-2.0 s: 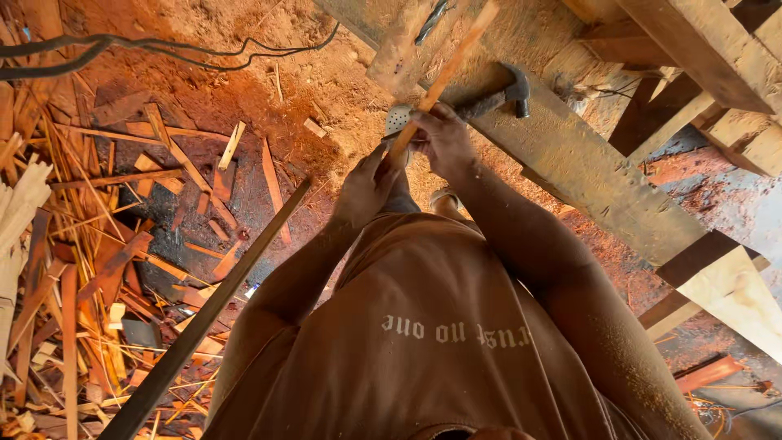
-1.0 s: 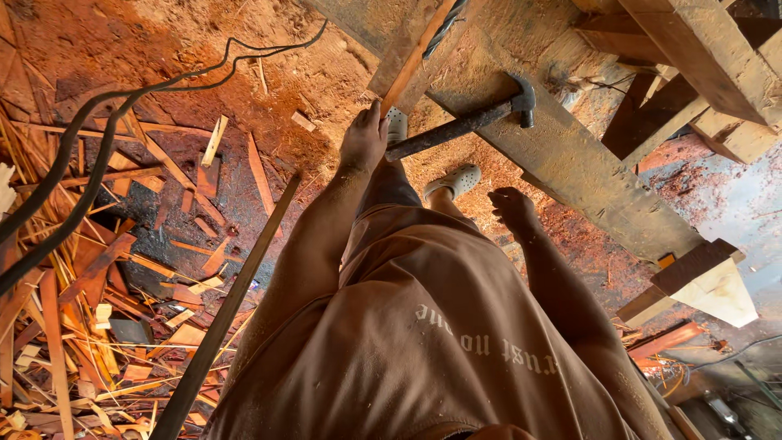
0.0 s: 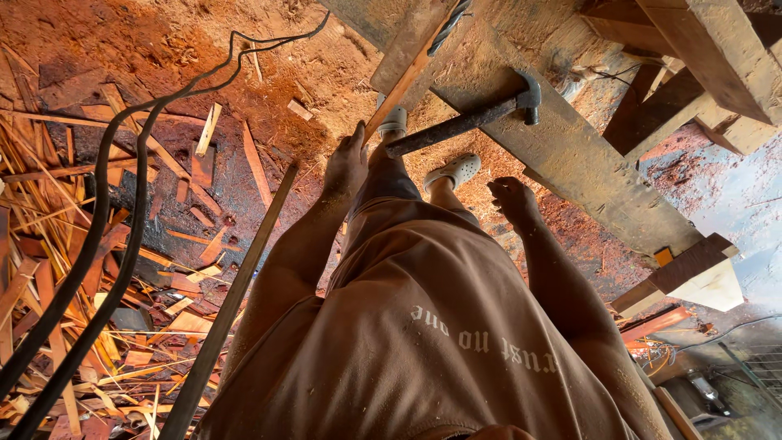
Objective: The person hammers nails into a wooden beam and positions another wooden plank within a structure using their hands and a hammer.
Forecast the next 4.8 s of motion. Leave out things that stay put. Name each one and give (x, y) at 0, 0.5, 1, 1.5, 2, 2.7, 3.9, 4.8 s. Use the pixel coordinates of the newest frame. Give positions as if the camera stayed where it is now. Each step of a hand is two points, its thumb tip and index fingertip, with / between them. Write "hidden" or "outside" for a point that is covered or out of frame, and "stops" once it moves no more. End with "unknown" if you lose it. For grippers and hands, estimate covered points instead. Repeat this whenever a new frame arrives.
claw hammer: (474, 120) (474, 120) (474, 120) (485, 121) (578, 152) (592, 295) (631, 179) (631, 179)
thin orange wooden strip: (403, 83) (401, 87) outside stops
long pale wooden plank with a knot: (709, 282) (709, 282) (709, 282) (709, 282) (709, 282) (709, 282) (719, 273) (691, 250)
left hand: (368, 148)/(360, 118) (370, 148)/(360, 119) (383, 152)/(365, 118) (421, 151)/(424, 127) (455, 165)/(469, 149) (575, 218)/(572, 200) (651, 209)/(645, 181) (577, 209)/(587, 167)
right hand: (493, 184)/(494, 182) (488, 184)/(490, 183) (492, 199)/(494, 198) (485, 224)/(485, 224) (585, 300)/(573, 306) (531, 277)/(538, 275) (668, 265)/(652, 241) (641, 254)/(632, 221)

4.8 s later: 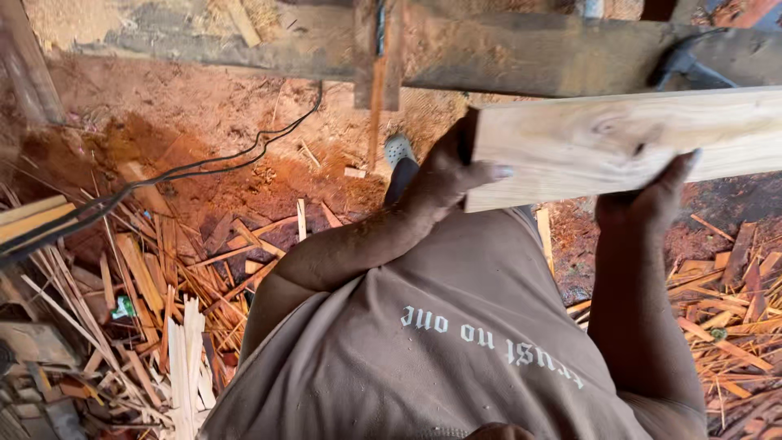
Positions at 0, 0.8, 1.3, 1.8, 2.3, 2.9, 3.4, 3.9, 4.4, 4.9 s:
long pale wooden plank with a knot: (684, 137) (455, 143) (429, 110) (425, 97) (428, 92) (424, 85) (430, 84) (446, 85) (451, 75) (366, 29)
left hand: (505, 174)/(504, 125) (271, 151)/(269, 151) (247, 110)/(251, 117) (255, 113)/(263, 116) (251, 112)/(265, 124) (271, 108)/(282, 113) (272, 104)/(284, 122) (276, 96)/(285, 116) (248, 101)/(259, 118) (118, 60)/(139, 33)
right hand: (698, 150)/(665, 118) (448, 148)/(464, 131) (412, 127)/(443, 114) (414, 128)/(445, 107) (418, 123)/(449, 105) (432, 123)/(454, 98) (431, 120)/(462, 106) (432, 110)/(464, 97) (447, 130)/(470, 88) (452, 110)/(497, 70)

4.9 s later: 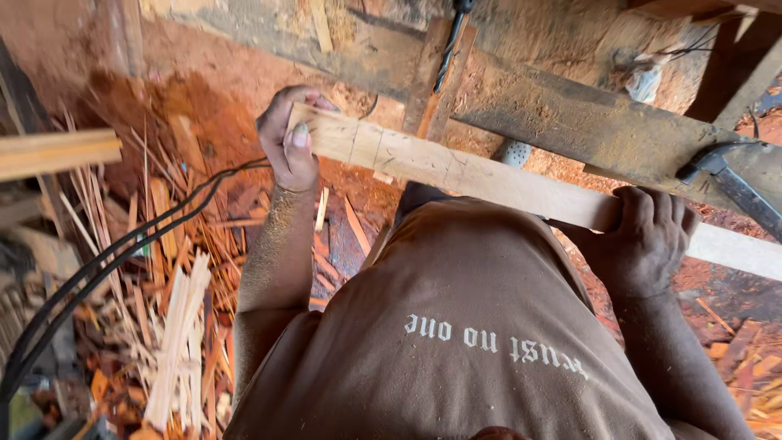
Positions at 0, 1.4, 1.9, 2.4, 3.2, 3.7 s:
long pale wooden plank with a knot: (580, 208) (506, 194) (530, 152) (534, 198) (720, 201) (743, 190)
right hand: (559, 217)/(617, 201) (577, 174)/(611, 124) (608, 136)/(649, 64) (609, 139)/(652, 80) (629, 180)/(688, 153) (631, 195)/(691, 153)

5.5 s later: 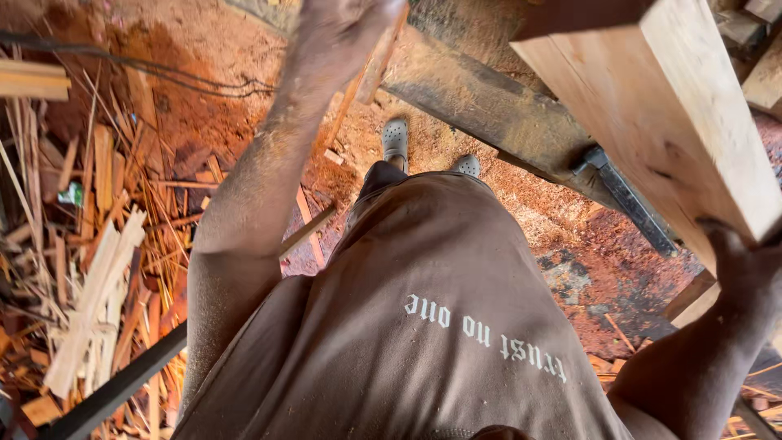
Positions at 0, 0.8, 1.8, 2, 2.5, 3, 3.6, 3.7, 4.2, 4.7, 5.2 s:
claw hammer: (623, 196) (623, 196) (554, 132) (476, 135) (422, 72) (396, 49) (401, 64) (403, 65) (402, 67) (374, 51) (347, 48)
long pale wooden plank with a knot: (678, 134) (698, 158) stops
left hand: (375, 12)/outside (356, 155)/(344, 147) (320, 105)/(315, 97) (323, 27)/(323, 26) unknown
right hand: (699, 231)/(749, 216) (665, 226)/(723, 235) (599, 196)/(623, 203) (531, 201)/(553, 210) (501, 172)/(524, 183) (494, 159)/(516, 167) (497, 156)/(520, 158) (498, 157)/(521, 159) (502, 155)/(523, 155) (501, 146)/(519, 144) (488, 172)/(494, 155)

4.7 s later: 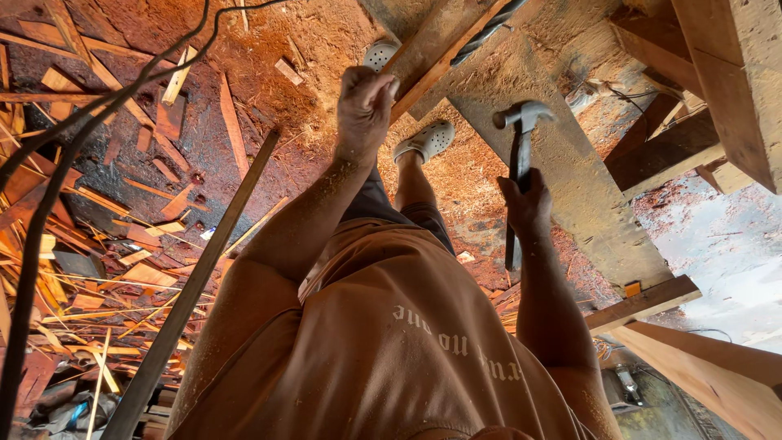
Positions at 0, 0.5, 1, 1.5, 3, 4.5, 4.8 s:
claw hammer: (518, 171) (504, 164) (496, 161) (499, 158) (459, 86) (455, 83) (469, 97)
left hand: (391, 81)/(393, 82) (396, 58)/(397, 54) (388, 34)/(390, 26) (408, 24)/(409, 26) (413, 21)/(412, 18) (412, 24)/(411, 19) (409, 19)/(406, 11)
right hand: (499, 181)/(514, 182) (481, 207)/(490, 188) (481, 204)/(492, 195) (477, 194)/(491, 185) (465, 124)/(470, 114) (465, 123)/(472, 108) (476, 137)/(484, 118)

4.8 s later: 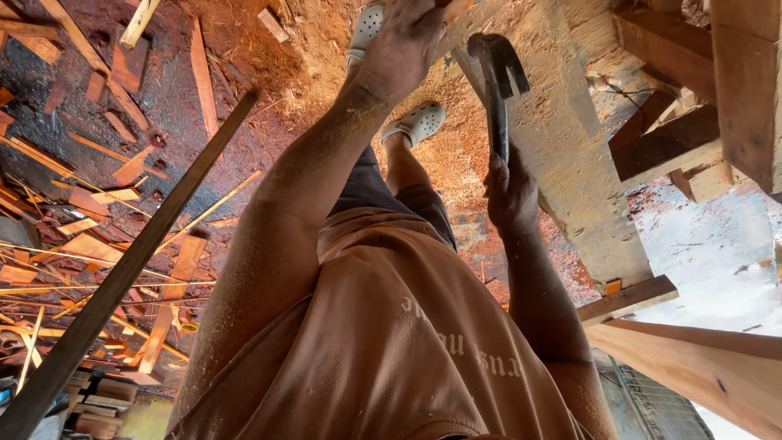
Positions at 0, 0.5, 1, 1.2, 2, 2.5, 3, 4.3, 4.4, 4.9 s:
claw hammer: (497, 116) (498, 118) (492, 117) (497, 104) (477, 67) (489, 70) (493, 58) (490, 106) (452, 117) (416, 114)
thin orange wooden strip: (455, 10) (435, 14) (435, 9) (438, 11) (430, 14) (438, 14) (437, 8) outside stops
left hand: (444, 22)/(444, 14) (404, 54)/(391, 66) (404, 52)/(402, 42) (407, 51)/(406, 43) (408, 44)/(407, 47) (407, 43)/(405, 37) (408, 41)/(405, 32) (406, 46)/(403, 41) (406, 49)/(403, 40) (402, 57)/(409, 38)
right hand: (497, 157)/(503, 135) (496, 157)/(497, 140) (490, 156)/(495, 136) (496, 147)/(491, 138) (487, 120)/(487, 108) (489, 117)/(488, 109) (497, 118)/(495, 123) (479, 160)/(501, 134) (465, 167)/(476, 133) (442, 167)/(447, 127)

